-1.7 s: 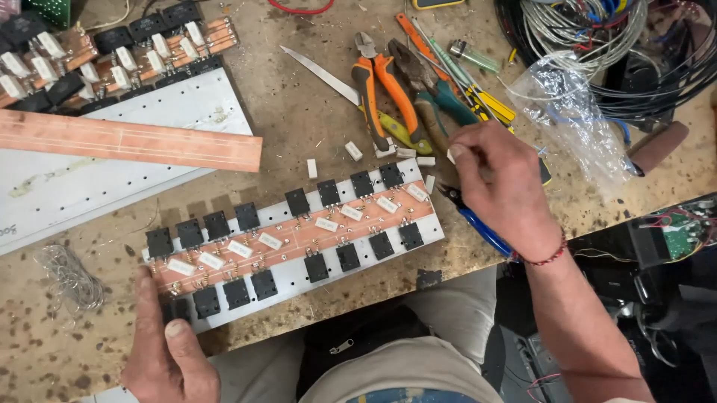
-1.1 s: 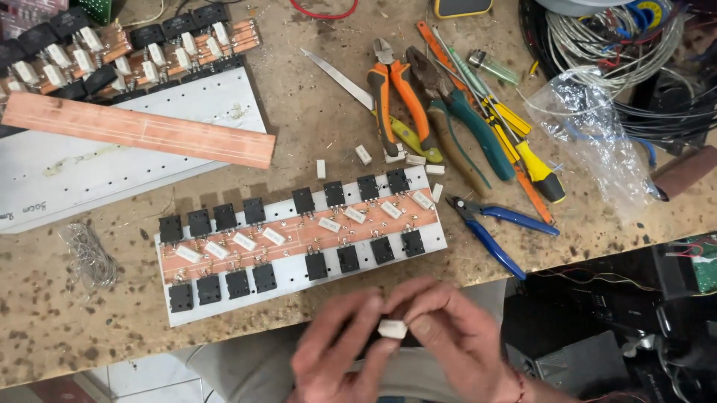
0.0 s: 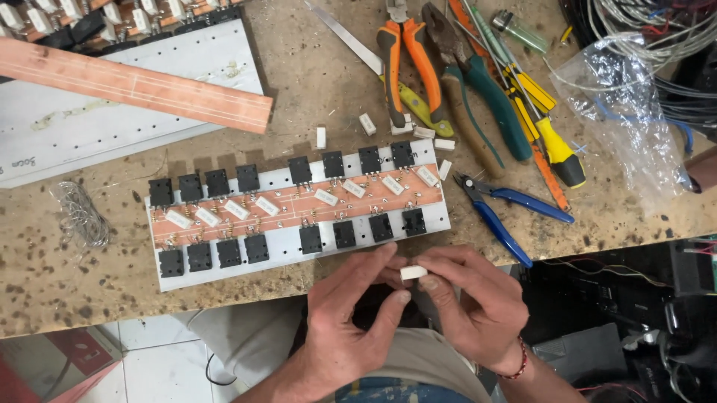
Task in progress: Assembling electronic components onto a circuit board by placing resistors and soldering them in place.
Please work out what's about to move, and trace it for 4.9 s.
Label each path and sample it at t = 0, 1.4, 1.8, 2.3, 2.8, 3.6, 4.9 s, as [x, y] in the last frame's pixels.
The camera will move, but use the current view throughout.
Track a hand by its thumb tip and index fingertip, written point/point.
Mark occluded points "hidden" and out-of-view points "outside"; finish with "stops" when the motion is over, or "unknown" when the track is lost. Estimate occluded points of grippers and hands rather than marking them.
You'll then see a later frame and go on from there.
white ceramic resistor: [413, 272] [403, 275] [404, 266] [398, 264] [396, 243] [392, 242] [392, 236]
left hand: [403, 290]/[392, 246] [381, 272]/[385, 247] [383, 269]/[381, 236] [389, 272]/[382, 232] [386, 244]/[384, 215] [377, 248]/[375, 210] [381, 243]/[374, 200]
right hand: [425, 279]/[422, 259] [416, 289]/[418, 281] [414, 275]/[420, 270] [413, 278]/[424, 257] [396, 255]/[405, 240] [393, 254]/[399, 239] [403, 245]/[414, 223]

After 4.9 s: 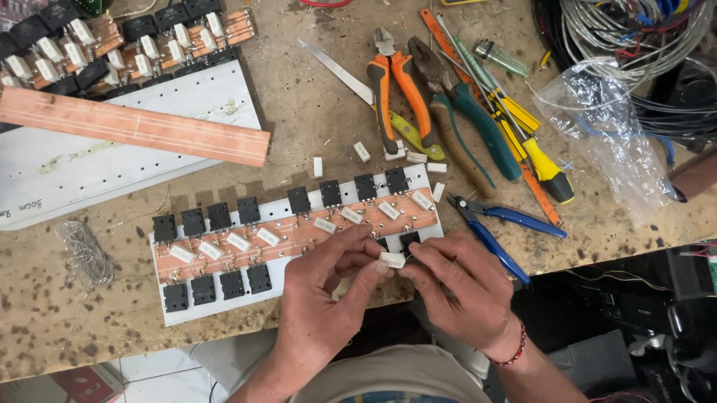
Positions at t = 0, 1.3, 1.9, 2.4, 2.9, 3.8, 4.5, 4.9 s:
white ceramic resistor: [392, 260] [407, 270] [391, 290] [394, 277] [395, 274] [401, 241] [397, 234] [401, 247]
left hand: [382, 267]/[373, 225] [396, 296]/[383, 251] [385, 296]/[385, 277] [389, 279]/[388, 262] [383, 275]/[393, 258] [363, 255]/[363, 235] [372, 231]/[377, 219] [377, 244]/[384, 225]
right hand: [403, 269]/[413, 248] [414, 280]/[406, 258] [402, 303]/[393, 284] [405, 291]/[407, 289] [407, 285]/[403, 292] [409, 247]/[412, 239] [409, 240]/[411, 231] [409, 258]/[412, 241]

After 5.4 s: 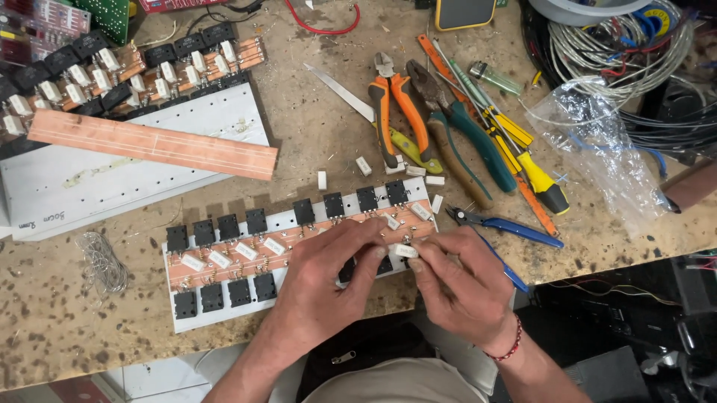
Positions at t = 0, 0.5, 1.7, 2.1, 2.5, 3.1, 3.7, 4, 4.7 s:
white ceramic resistor: [406, 251] [405, 263] [391, 230] stops
left hand: [382, 250]/[388, 225] [386, 257]/[393, 240] [363, 228]/[387, 213] [378, 221]/[379, 213] [381, 224]/[382, 212] [380, 234]/[383, 230] [377, 229]/[386, 223] [381, 227]/[385, 218] [359, 227]/[392, 216]
right hand: [416, 257]/[417, 246] [411, 270]/[417, 263] [447, 249]/[448, 233] [445, 247]/[444, 233] [440, 248]/[437, 236] [414, 246]/[416, 236] [409, 236]/[402, 226] [409, 235]/[403, 224] [412, 240]/[406, 227]

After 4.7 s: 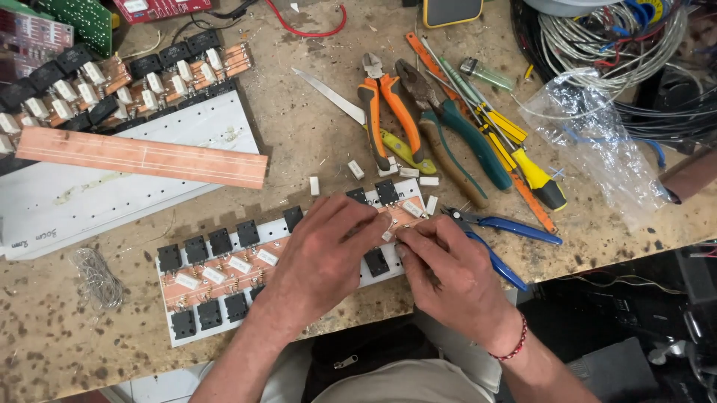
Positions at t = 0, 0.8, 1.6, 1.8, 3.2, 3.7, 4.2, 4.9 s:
left hand: [352, 233]/[384, 220] [372, 229]/[375, 232] [358, 239]/[375, 246] [376, 241]/[376, 241] [369, 243]/[366, 249] [367, 234]/[368, 242] [364, 229]/[369, 245] [375, 237]/[380, 236]
right hand: [405, 244]/[399, 231] [440, 256]/[438, 249] [413, 280]/[437, 250] [413, 279]/[437, 249] [414, 279]/[431, 254] [387, 247]/[394, 241] [385, 249]/[391, 245] [393, 255]/[395, 247]

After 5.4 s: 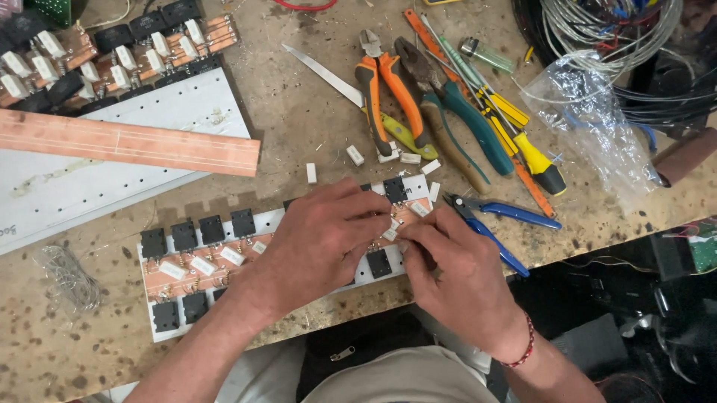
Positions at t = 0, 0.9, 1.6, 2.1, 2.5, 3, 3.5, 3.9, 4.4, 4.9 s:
blue-handled flush cutters: [490, 223] [490, 223] [490, 223] [490, 223] [490, 223] [490, 223] [482, 217] [480, 251] [461, 251] [453, 249]
left hand: [383, 224]/[383, 230] [382, 221]/[375, 236] [378, 220]/[372, 236] [379, 220]/[375, 237] [381, 221]/[375, 236] [381, 222]/[377, 235] [370, 219]/[370, 240] [351, 223]/[357, 236] [343, 223]/[360, 237] [347, 229]/[367, 240]
right hand: [409, 242]/[401, 235] [424, 236]/[418, 232] [404, 267]/[406, 240] [400, 269]/[401, 243] [405, 268]/[404, 237] [444, 266]/[445, 250] [480, 237]/[503, 227] [466, 280]/[491, 266] [458, 275]/[471, 251] [448, 275]/[474, 259]

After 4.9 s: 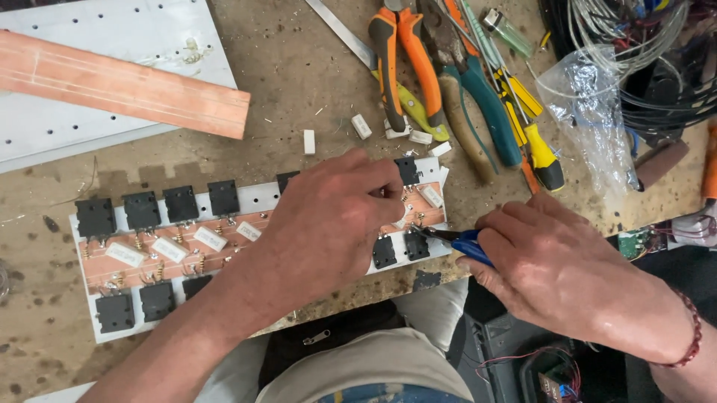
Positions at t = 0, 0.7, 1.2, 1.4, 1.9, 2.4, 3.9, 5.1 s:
white ceramic resistor: [399, 222] hidden hidden hidden hidden [398, 224] [424, 214] hidden
copper circuit board with transistors on white plate: [272, 243] [272, 243] [272, 243] [272, 243] [272, 243] [272, 243] [272, 243] [287, 231]
blue-handled flush cutters: [468, 243] [476, 241] [475, 240] [471, 240] [470, 244] [467, 248] [528, 207] [538, 227]
left hand: [359, 215]/[382, 229] [359, 218]/[382, 227] [371, 223]/[394, 221] [369, 219]/[389, 225] [370, 224]/[392, 224] [364, 221]/[389, 225] [401, 208]/[408, 225] [343, 228]/[364, 215]
right hand: [463, 271]/[486, 254] [471, 264]/[487, 257] [472, 262]/[490, 261] [468, 260]/[490, 264] [466, 263]/[498, 266] [459, 266]/[490, 260] [499, 231]/[512, 219] [420, 227]/[392, 210]

